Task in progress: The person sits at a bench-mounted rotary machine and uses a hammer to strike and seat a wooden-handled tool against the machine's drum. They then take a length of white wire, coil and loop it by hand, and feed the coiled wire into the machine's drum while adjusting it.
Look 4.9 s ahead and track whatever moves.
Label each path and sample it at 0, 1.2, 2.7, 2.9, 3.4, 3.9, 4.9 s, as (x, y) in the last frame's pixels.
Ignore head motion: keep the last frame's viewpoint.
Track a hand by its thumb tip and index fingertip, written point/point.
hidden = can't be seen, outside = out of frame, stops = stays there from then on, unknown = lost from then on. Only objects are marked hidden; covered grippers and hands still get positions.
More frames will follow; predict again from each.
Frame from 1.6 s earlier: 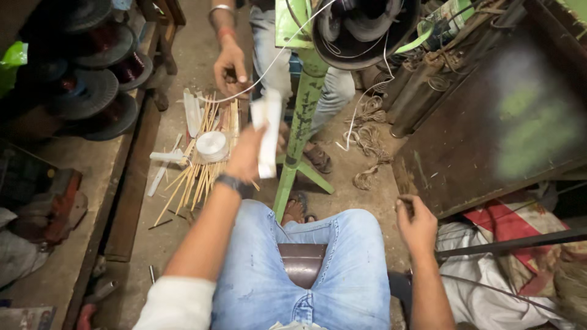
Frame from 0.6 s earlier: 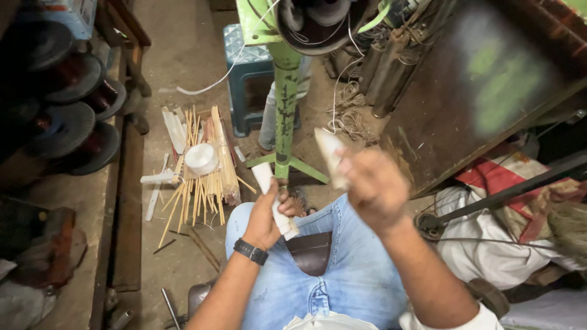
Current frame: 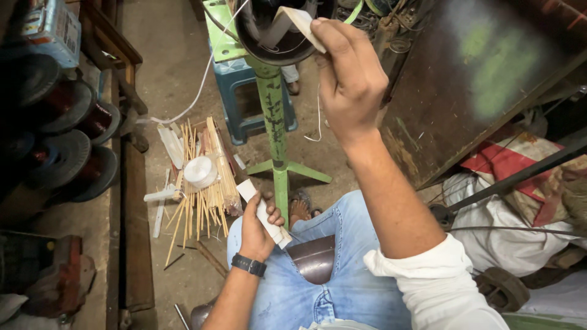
white folded paper strip: (293, 25) (283, 37) hidden hidden hidden hidden hidden
white folded paper strip: hidden hidden hidden hidden (294, 199) (284, 190) (296, 23)
white folded paper strip: (263, 214) (263, 213) (269, 212) (275, 211) (286, 214) (279, 210) (291, 210)
left hand: (257, 194)/(267, 197) (257, 195)/(267, 198) (261, 194)/(274, 194) (266, 193)/(280, 185) (297, 195)/(301, 188) (277, 188)/(294, 184) (285, 185)/(298, 191)
right hand: (324, 50)/(320, 27) (300, 64)/(286, 40) (278, 37)/(278, 31) (286, 32)/(281, 19) (323, 210)/(300, 193) (318, 231)/(300, 218) (327, 49)/(307, 32)

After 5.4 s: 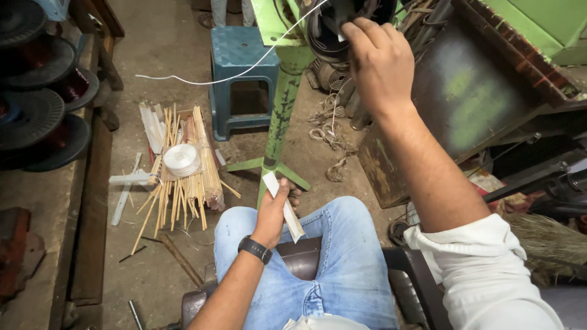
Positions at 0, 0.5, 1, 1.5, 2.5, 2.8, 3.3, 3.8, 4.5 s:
white folded paper strip: (342, 20) (331, 28) (332, 33) (332, 36) (332, 36) (333, 35) hidden hidden hidden
white folded paper strip: (283, 205) (284, 206) (283, 206) (282, 205) (280, 205) (280, 205) (280, 205) (285, 208) (293, 226)
left hand: (283, 181)/(293, 189) (284, 180)/(294, 189) (283, 180)/(293, 189) (283, 180)/(292, 188) (281, 179)/(291, 187) (281, 179)/(289, 188) (281, 180)/(289, 188) (280, 186)/(295, 185) (308, 212)/(309, 202)
right hand: (359, 50)/(350, 28) (347, 56)/(337, 35) (346, 60)/(334, 39) (348, 63)/(336, 42) (345, 65)/(335, 44) (349, 63)/(338, 42) (343, 41)/(347, 43) (341, 38)/(346, 32) (316, 199)/(315, 189)

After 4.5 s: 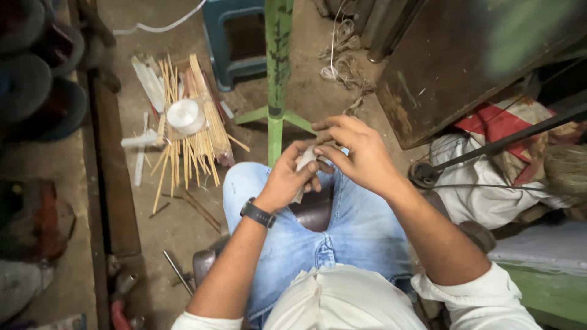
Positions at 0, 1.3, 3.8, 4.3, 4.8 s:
white folded paper strip: (308, 158) (363, 119) hidden hidden hidden
white folded paper strip: (302, 179) (269, 170) (293, 160) (284, 163) outside
left hand: (316, 163)/(317, 151) (275, 150)/(277, 146) (279, 134)/(291, 120) (269, 132)/(280, 124) (269, 128)/(291, 126)
right hand: (322, 149)/(320, 139) (377, 117)/(374, 110) (331, 2)/outside (323, 185)/(298, 176) outside

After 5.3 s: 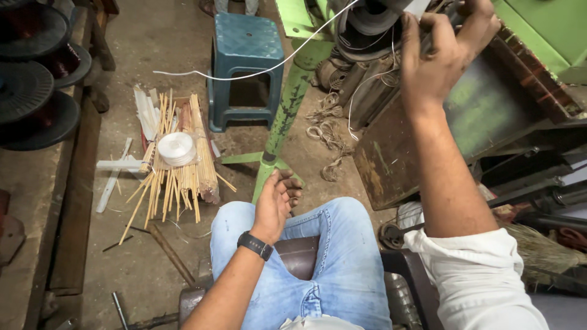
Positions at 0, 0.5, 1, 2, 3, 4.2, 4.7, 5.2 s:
white folded paper strip: (415, 7) (414, 10) (401, 11) (398, 18) hidden hidden hidden hidden
left hand: (274, 173)/(290, 175) (274, 173)/(290, 175) (276, 173)/(291, 175) (276, 174)/(291, 175) (276, 175)/(290, 176) (272, 174)/(287, 176) (271, 173)/(285, 174) (257, 174)/(271, 175)
right hand: (406, 21)/(423, 27) (408, 22)/(423, 35) (396, 31)/(406, 41) (392, 35)/(400, 42) (380, 34)/(382, 37) (358, 9)/(361, 11) (363, 19)/(366, 20) (419, 163)/(426, 158)

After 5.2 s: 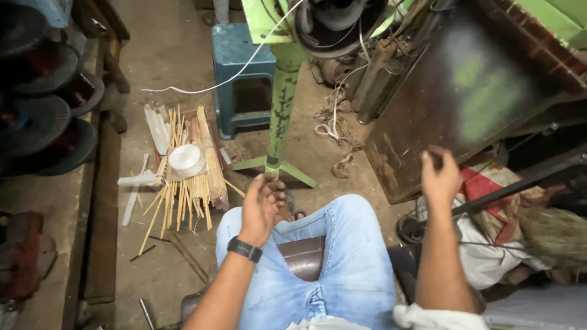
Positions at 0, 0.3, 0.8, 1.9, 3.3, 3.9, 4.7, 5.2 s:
left hand: (258, 179)/(272, 178) (222, 179)/(236, 174) (274, 155)/(259, 134) (358, 18)/(321, 5) (189, 181)/(179, 177) (202, 182)/(196, 182) stops
right hand: (425, 153)/(433, 146) (411, 184)/(416, 181) (385, 173)/(389, 169) (378, 161)/(382, 155) (372, 171)/(374, 166) (378, 174)/(379, 169) stops

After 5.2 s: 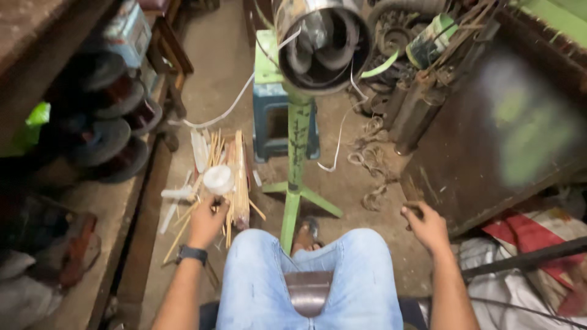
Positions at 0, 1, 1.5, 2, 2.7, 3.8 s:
left hand: (227, 203)/(221, 200) (228, 203)/(223, 201) (227, 204)/(221, 202) (226, 206)/(220, 203) (233, 208)/(228, 206) (364, 206)/(365, 179)
right hand: (403, 211)/(407, 206) (403, 212)/(406, 206) (401, 212)/(404, 206) (399, 211)/(401, 206) (397, 210)/(401, 203) (393, 206)/(395, 200)

